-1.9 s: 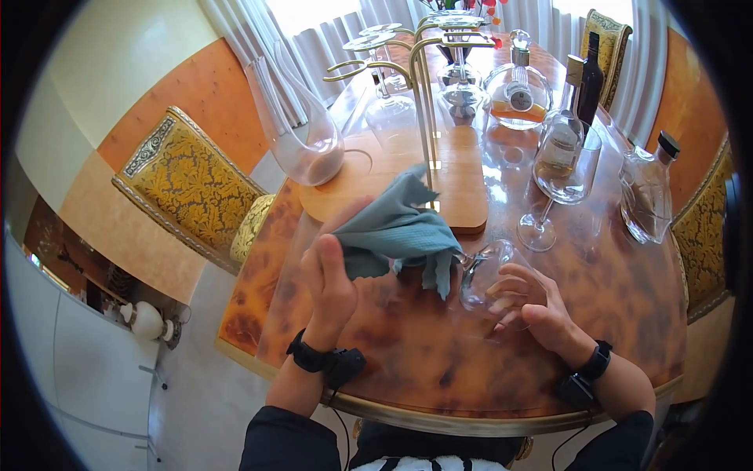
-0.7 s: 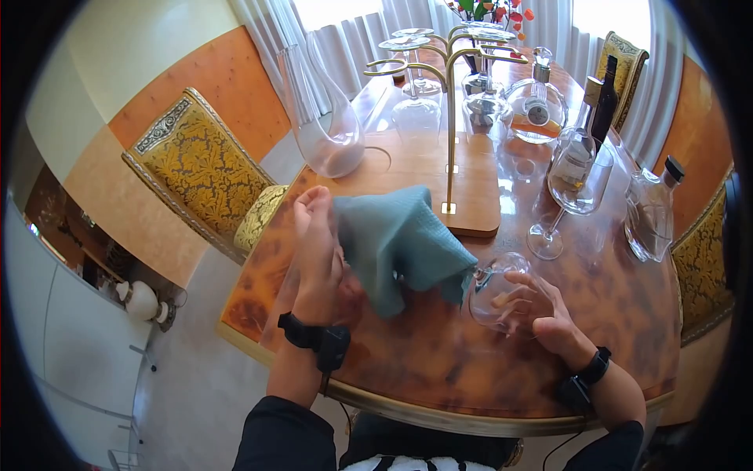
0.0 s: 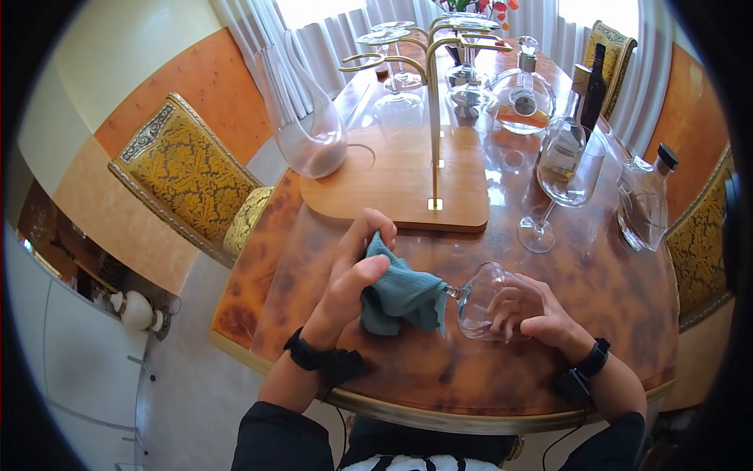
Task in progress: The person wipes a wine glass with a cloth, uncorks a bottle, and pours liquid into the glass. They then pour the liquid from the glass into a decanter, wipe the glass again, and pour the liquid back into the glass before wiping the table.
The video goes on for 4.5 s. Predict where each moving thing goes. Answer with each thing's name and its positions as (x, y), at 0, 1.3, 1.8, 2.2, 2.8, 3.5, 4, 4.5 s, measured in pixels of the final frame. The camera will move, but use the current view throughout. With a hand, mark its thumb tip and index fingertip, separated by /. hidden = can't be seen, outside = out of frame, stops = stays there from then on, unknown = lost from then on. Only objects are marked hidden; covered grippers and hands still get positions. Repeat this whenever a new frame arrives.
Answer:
teal cloth: (400, 292) (410, 273) (399, 273) (385, 292) (430, 359) (454, 279) (495, 329) (396, 301)
clear wine glass: (482, 300) (486, 287) (468, 301) (461, 319) (473, 325) (486, 330) (442, 297) (400, 265)
left hand: (379, 262)/(383, 242) (366, 245)/(367, 192) (366, 235)/(365, 198) (374, 299)/(392, 200) (461, 419)/(477, 326) (462, 308)/(486, 275) (505, 372)/(514, 295) (487, 331)/(484, 315)
right hand: (520, 331)/(492, 280) (528, 306)/(496, 267) (487, 348)/(489, 271) (475, 368)/(476, 280) (474, 378)/(463, 298) (478, 370)/(472, 285) (490, 362)/(493, 271) (490, 346)/(477, 305)

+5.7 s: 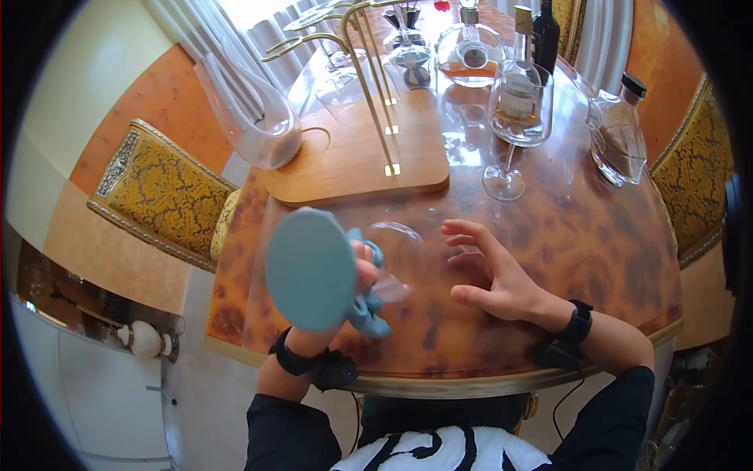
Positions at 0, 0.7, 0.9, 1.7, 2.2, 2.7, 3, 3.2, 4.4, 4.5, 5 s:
teal cloth: (318, 273) (366, 260) (366, 272) (351, 291) (347, 252) (339, 221) (331, 223) (322, 232) (405, 279) stops
clear wine glass: (386, 257) (437, 263) (435, 261) (417, 286) (428, 260) (453, 238) (459, 248) (468, 226) (493, 221) (486, 228) (479, 241)
left hand: (395, 303)/(382, 255) (326, 197)/(354, 186) (322, 193)/(342, 216) (302, 191)/(318, 245) (310, 189)/(340, 187) (308, 201)/(324, 160) (239, 192)/(280, 182) (237, 191)/(276, 182) (428, 270)/(389, 183) (453, 293)/(431, 199) (456, 199)/(461, 184)
right hand: (452, 293)/(448, 228) (456, 316)/(449, 224) (448, 306)/(453, 217) (446, 339)/(427, 246) (447, 313)/(447, 212) (475, 294)/(466, 193) (479, 303)/(467, 205) (491, 282)/(472, 201) (481, 304)/(507, 187) (481, 309)/(507, 191) (484, 321)/(492, 203)

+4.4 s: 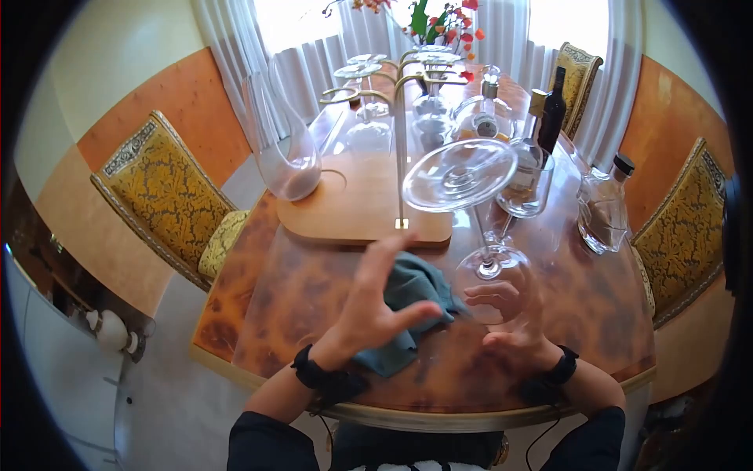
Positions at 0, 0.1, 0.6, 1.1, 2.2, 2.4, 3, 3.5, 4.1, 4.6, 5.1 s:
teal cloth: (412, 294) (412, 294) (412, 294) (412, 294) (412, 294) (412, 294) (412, 294) (412, 294) (412, 294) (436, 316) (493, 301)
clear wine glass: (492, 277) (483, 281) (472, 287) (319, 177) (339, 152) (343, 156) (349, 161) (350, 162) (351, 164) stops
left hand: (437, 311)/(413, 236) (456, 331)/(449, 253) (474, 255)/(477, 244) (298, 124)/(303, 116) (334, 124)/(329, 121) (339, 126)/(335, 123) (347, 131)/(342, 127) (346, 134)/(341, 130) (346, 142)/(336, 131) (400, 334)/(417, 309) (493, 233)/(479, 186)
right hand: (475, 343)/(505, 250) (475, 348)/(505, 253) (478, 357)/(493, 262) (475, 329)/(480, 264) (465, 334)/(462, 283) (466, 334)/(461, 285) (466, 335)/(461, 289) (464, 334)/(460, 288) (464, 335)/(461, 289) (464, 315)/(474, 274) (484, 295)/(485, 266)

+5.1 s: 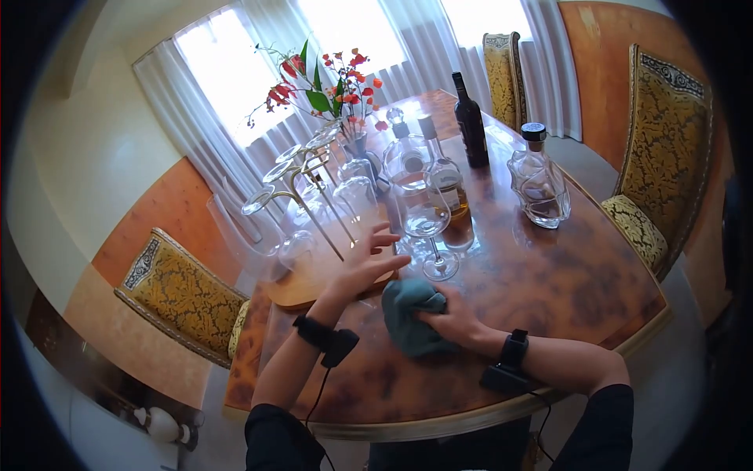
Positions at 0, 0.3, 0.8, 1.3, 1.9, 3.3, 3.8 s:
teal cloth: (412, 316) (409, 328) (409, 325) (419, 286) (387, 304) (393, 348) (407, 291)
clear wine glass: (424, 214) (424, 215) (371, 240) (340, 308) (342, 319) (359, 327) (322, 316)
left hand: (404, 260)/(389, 226) (429, 242)/(426, 215) (384, 290)/(373, 220) (356, 338)/(324, 290) (364, 347)/(334, 302) (372, 355)/(349, 307) (351, 342)/(312, 296)
right hand: (412, 312)/(410, 288) (412, 325)/(400, 305) (414, 325)/(404, 306) (428, 277)/(430, 256) (416, 316)/(392, 295) (418, 367)/(379, 350) (441, 281)/(423, 269)

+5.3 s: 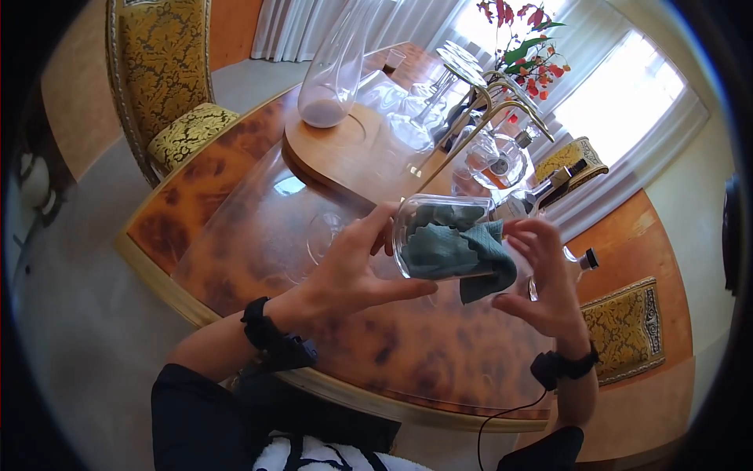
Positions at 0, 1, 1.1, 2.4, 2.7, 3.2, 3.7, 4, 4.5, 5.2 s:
teal cloth: (456, 250) (438, 274) (446, 282) (439, 305) (439, 307) (455, 331) (477, 320) (562, 321) (484, 318) (434, 313)
clear wine glass: (426, 237) (433, 266) (443, 273) (434, 295) (442, 291) (429, 314) (436, 299) (423, 265) (428, 293) (435, 286)
left hand: (433, 291)/(420, 222) (424, 301)/(435, 222) (424, 308)/(442, 232) (431, 328)/(424, 278) (436, 331)/(447, 247) (421, 308)/(416, 272) (426, 337)/(428, 259) (422, 317)/(408, 232) (421, 344)/(418, 264) (419, 325)/(413, 254)
right hand: (495, 294)/(522, 227) (461, 341)/(435, 290) (472, 344)/(444, 301) (487, 323)/(451, 290) (479, 360)/(449, 294) (486, 397)/(445, 329) (492, 349)/(471, 296) (557, 337)/(558, 290) (490, 337)/(489, 326) (458, 306)/(422, 292)

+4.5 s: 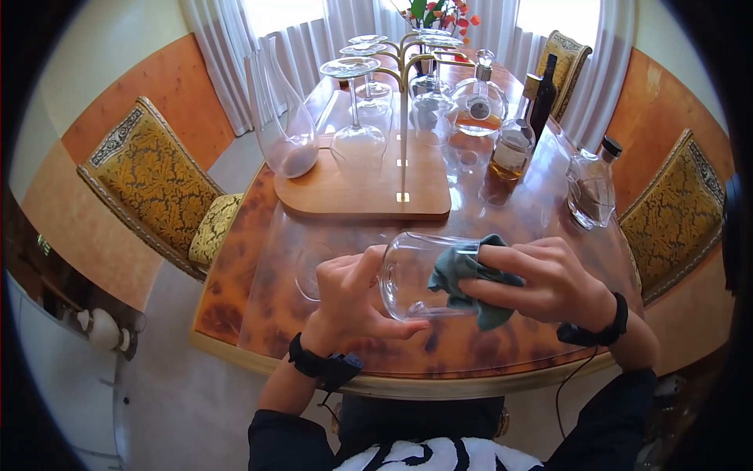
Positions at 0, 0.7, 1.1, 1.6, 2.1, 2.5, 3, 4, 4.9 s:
teal cloth: (473, 278) (442, 289) (458, 241) (419, 287) (451, 249) (451, 253) (455, 224) (406, 248) (400, 235)
clear wine glass: (415, 276) (427, 265) (440, 286) (414, 295) (433, 273) (416, 251) (428, 271) (407, 293) (343, 207)
left hand: (429, 323)/(395, 255) (432, 306)/(390, 247) (441, 329)/(415, 259) (433, 320)/(413, 259) (438, 311)/(402, 245) (434, 292)/(382, 233) (435, 318)/(402, 259) (379, 276)/(400, 247) (345, 236)/(377, 207)
right hand: (494, 293)/(475, 285) (463, 272)/(422, 274) (487, 228)/(436, 218) (443, 320)/(423, 300) (458, 230)/(421, 239) (479, 231)/(431, 227) (485, 245)/(439, 216) (423, 228)/(371, 238) (381, 294)/(404, 217)

